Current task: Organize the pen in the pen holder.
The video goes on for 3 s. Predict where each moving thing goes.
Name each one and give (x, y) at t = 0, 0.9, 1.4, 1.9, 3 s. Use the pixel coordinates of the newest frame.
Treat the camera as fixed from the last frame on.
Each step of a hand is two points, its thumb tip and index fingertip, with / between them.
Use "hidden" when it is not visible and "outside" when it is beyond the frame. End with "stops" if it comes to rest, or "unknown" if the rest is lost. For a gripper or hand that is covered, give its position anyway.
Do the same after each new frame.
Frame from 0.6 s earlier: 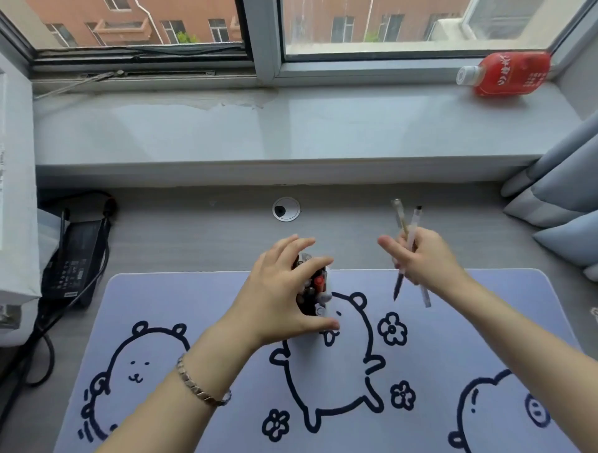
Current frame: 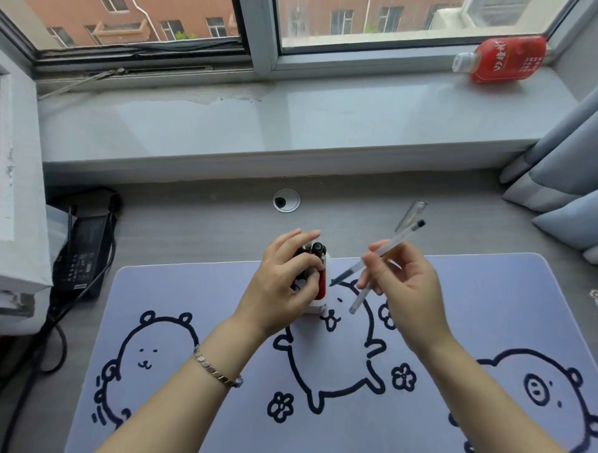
white pen holder full of pens: (313, 280) (313, 280) (313, 280) (313, 280) (218, 224)
clear pen with amber refill: (386, 259) (346, 257) (388, 259) hidden hidden
left hand: (316, 272)/(322, 270) (316, 271)/(323, 260) (323, 268)/(319, 248) (315, 295)/(290, 231) (225, 248)/(211, 190)
right hand: (366, 256)/(368, 255) (317, 270)/(329, 265) (376, 256)/(368, 257) (323, 279)/(328, 236) (344, 261)/(339, 260)

